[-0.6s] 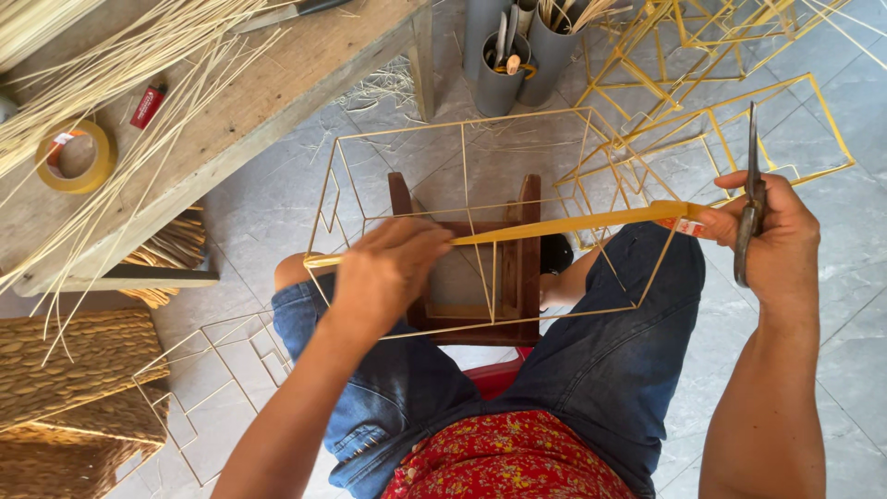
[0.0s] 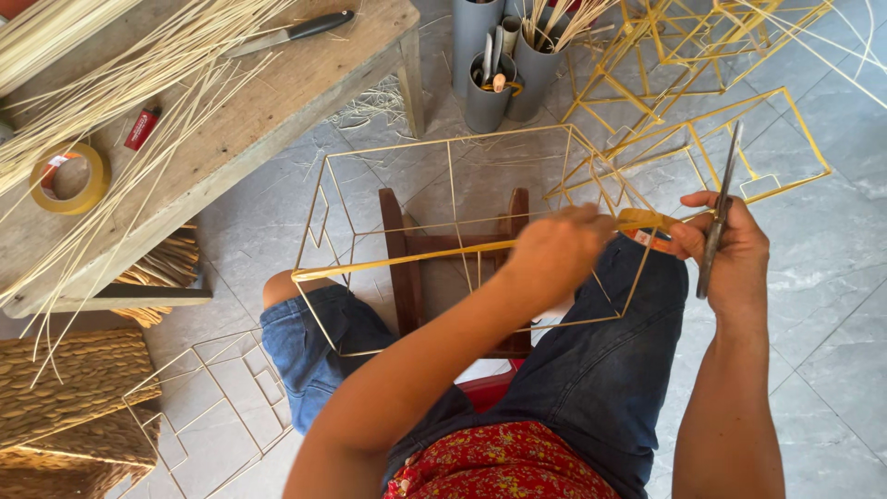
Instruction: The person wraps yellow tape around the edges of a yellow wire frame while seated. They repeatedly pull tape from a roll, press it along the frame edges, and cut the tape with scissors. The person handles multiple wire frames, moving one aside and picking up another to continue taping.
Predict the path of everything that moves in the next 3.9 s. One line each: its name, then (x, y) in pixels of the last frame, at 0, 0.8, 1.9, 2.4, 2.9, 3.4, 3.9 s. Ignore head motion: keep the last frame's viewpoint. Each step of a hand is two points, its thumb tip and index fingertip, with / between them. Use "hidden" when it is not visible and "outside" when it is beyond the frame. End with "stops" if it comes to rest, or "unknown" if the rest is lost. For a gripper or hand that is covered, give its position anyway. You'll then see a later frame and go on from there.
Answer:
box-shaped wire frame: (468, 238) (469, 275) (416, 308) (444, 301) (457, 297) (454, 307) (459, 294)
roll of yellow tape: (653, 231) (684, 277) (514, 389) (708, 312) (660, 313) (647, 303) (629, 314)
dark metal scissors: (718, 215) (734, 258) (617, 383) (815, 342) (733, 311) (725, 297) (709, 302)
left hand: (606, 241)/(607, 227) (653, 361)/(633, 328) (356, 431)/(354, 404) (365, 421)/(355, 415) (356, 415)/(353, 413) (447, 400)/(440, 388) (545, 379)/(502, 373)
right hand: (670, 227)/(687, 201) (673, 308)/(666, 228) (568, 405)/(555, 338) (733, 345)/(756, 291) (674, 329)/(696, 282) (664, 320)/(684, 276) (655, 329)/(668, 283)

